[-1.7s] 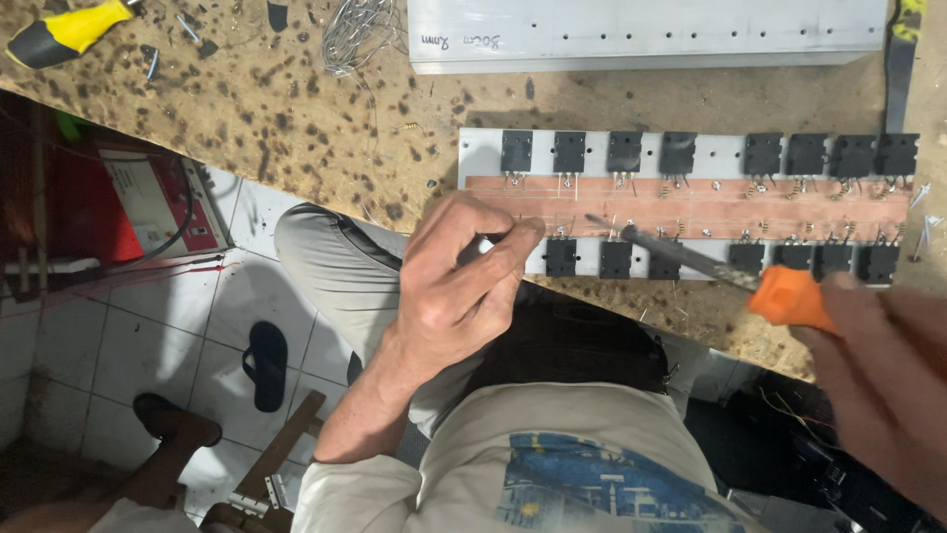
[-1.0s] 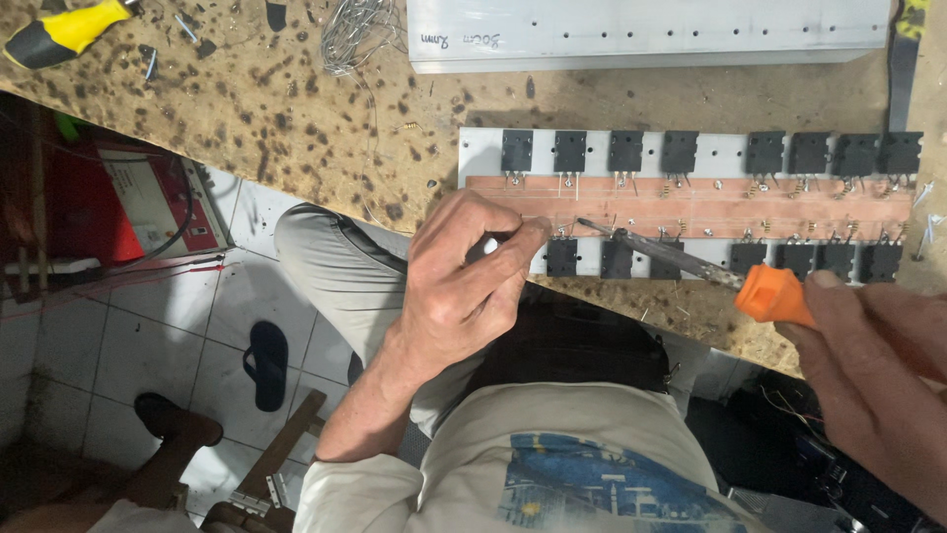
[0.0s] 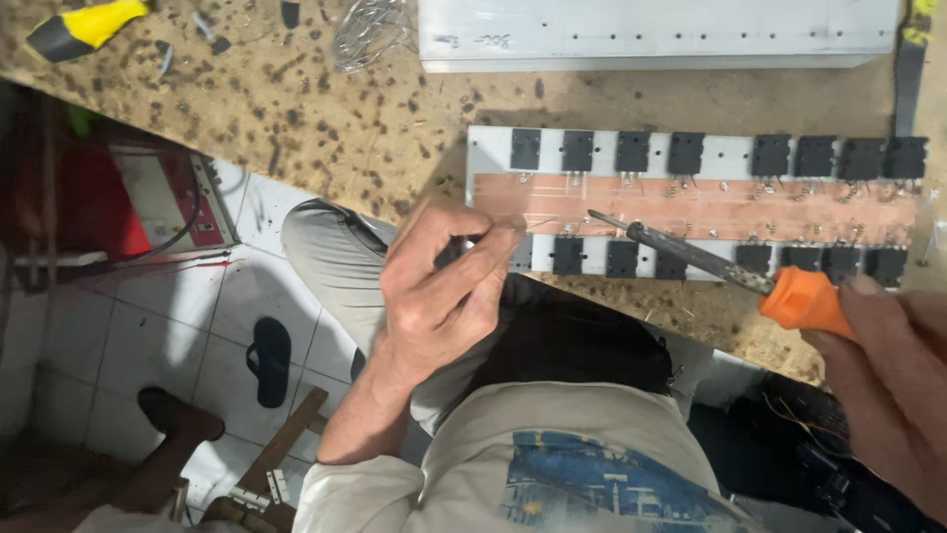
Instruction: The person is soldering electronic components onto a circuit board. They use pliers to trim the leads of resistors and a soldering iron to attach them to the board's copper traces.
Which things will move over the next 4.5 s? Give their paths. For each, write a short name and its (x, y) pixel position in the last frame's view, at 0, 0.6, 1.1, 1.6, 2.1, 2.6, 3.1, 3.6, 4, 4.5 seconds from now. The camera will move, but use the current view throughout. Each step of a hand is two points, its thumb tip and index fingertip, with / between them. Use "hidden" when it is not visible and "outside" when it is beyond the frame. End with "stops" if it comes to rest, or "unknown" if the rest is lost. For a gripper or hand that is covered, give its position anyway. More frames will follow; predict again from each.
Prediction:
orange-handled soldering iron: (775, 290) (720, 282) (710, 280) (707, 278) stops
thin silver solder wire: (525, 224) (485, 233) (497, 225) (499, 225) (503, 224) (504, 224) (508, 222) (507, 221) (510, 221) (474, 212)
left hand: (501, 236)/(513, 236) (464, 245)/(473, 242) (478, 233)/(489, 232) (486, 232)/(490, 231) (485, 230)/(495, 231) (481, 232)/(495, 232) (487, 230)/(498, 231) (485, 230)/(498, 233) (484, 232)/(499, 233) (455, 221)/(458, 214)
right hand: (839, 371)/(827, 313) (759, 337)/(779, 273) (753, 332)/(768, 264) (750, 335)/(762, 264) (752, 341)/(764, 268) (775, 345)/(739, 301) (755, 336)/(757, 286) (764, 332)/(747, 282) (747, 335)/(750, 286) (784, 377)/(739, 302)

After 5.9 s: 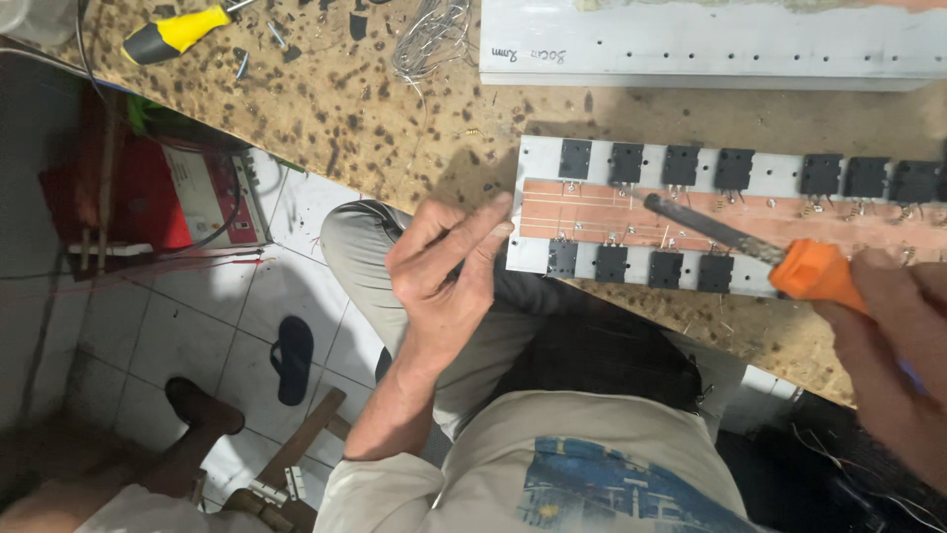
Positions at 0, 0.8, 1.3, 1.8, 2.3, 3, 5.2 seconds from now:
orange-handled soldering iron: hidden (730, 260) (753, 270) (731, 258) (725, 258) (723, 255) hidden
thin silver solder wire: (513, 212) (502, 203) (515, 207) (513, 205) (515, 203) (514, 201) (576, 202)
left hand: (504, 219)/(496, 198) (492, 214)/(492, 176) (506, 214)/(501, 205) (503, 207)/(506, 205) (503, 205)/(509, 203) (500, 205)/(508, 204) (559, 210)/(558, 181)

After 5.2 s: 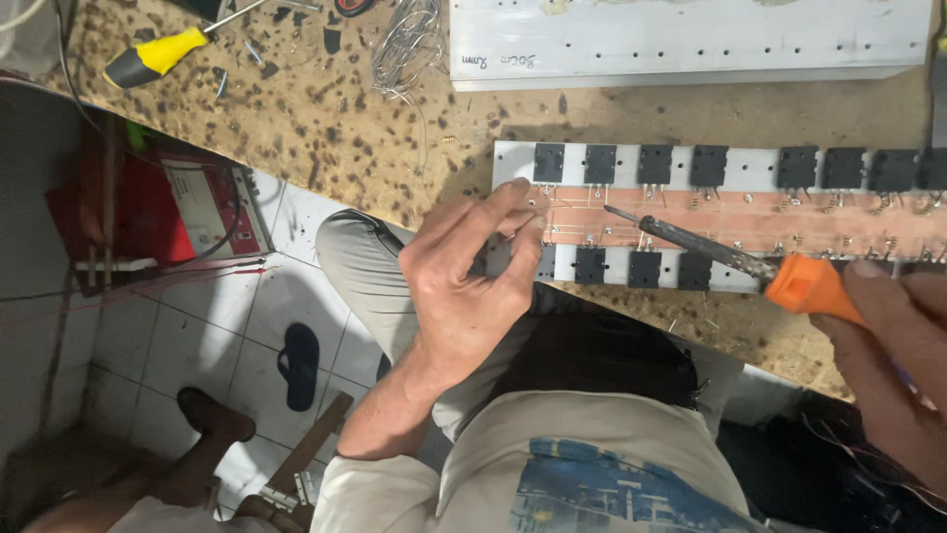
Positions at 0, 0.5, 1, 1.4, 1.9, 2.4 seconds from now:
orange-handled soldering iron: hidden (769, 270) (751, 265) (751, 263) (745, 260) (743, 260)
thin silver solder wire: (542, 209) (558, 197) (546, 204) stops

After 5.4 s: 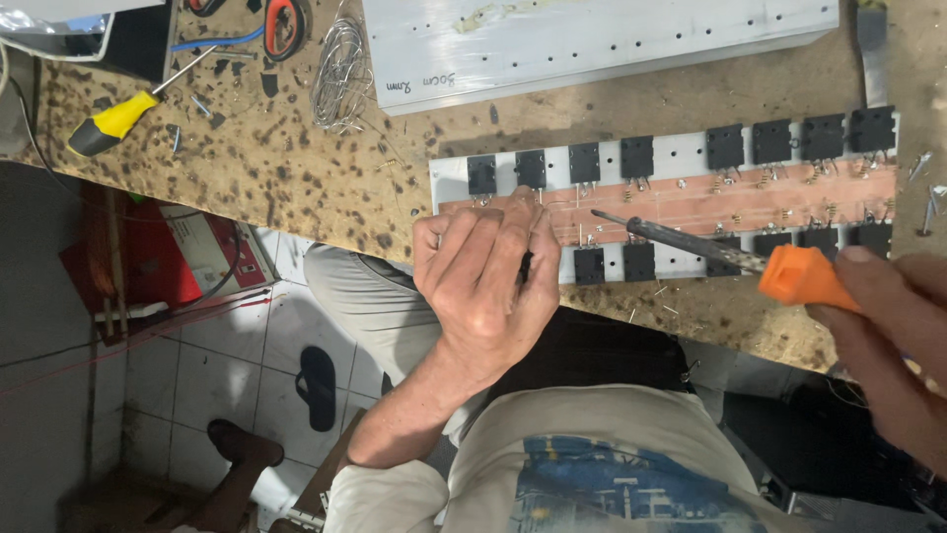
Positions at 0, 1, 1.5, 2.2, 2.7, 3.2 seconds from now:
orange-handled soldering iron: (774, 269) (739, 257) (741, 257) (767, 261) (736, 256) (739, 256)
thin silver solder wire: (545, 209) (543, 208) (546, 207) (528, 207) (493, 209) (488, 211)
left hand: (536, 206)/(537, 209) (532, 208)/(531, 201) (530, 204)/(537, 213) (527, 206)/(509, 205) (471, 225)/(483, 214) (454, 229)/(474, 214)
right hand: (831, 330)/(839, 253) (789, 299)/(804, 244) (790, 301)/(803, 242) (832, 320)/(823, 267) (788, 303)/(806, 240) (802, 322)/(808, 244)

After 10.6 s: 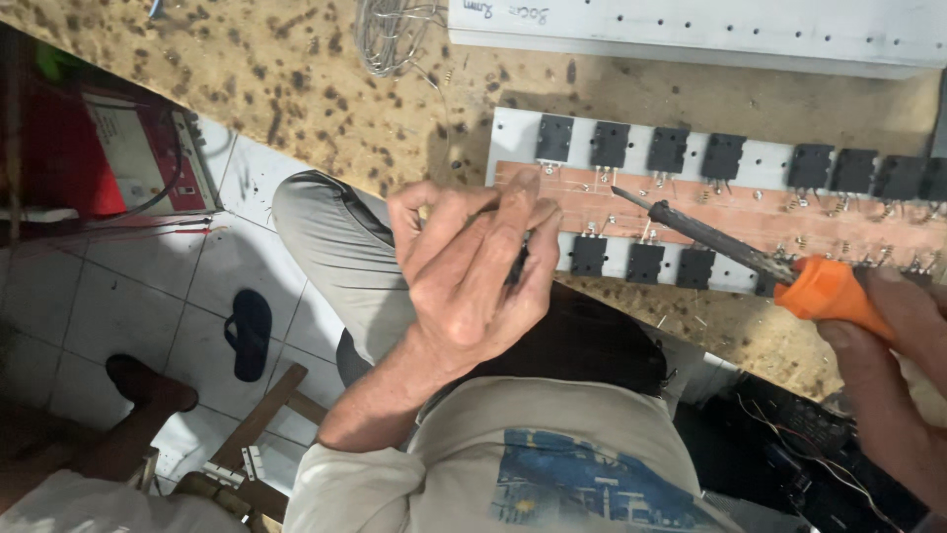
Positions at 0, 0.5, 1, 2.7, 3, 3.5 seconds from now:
thin silver solder wire: (556, 204) (550, 194) (550, 196) (498, 188) (490, 185) (486, 184)
left hand: (545, 204)/(531, 184) (538, 197)/(532, 189) (542, 196)/(539, 179) (489, 197)/(479, 178) (479, 195)/(462, 192) (479, 200)/(447, 176)

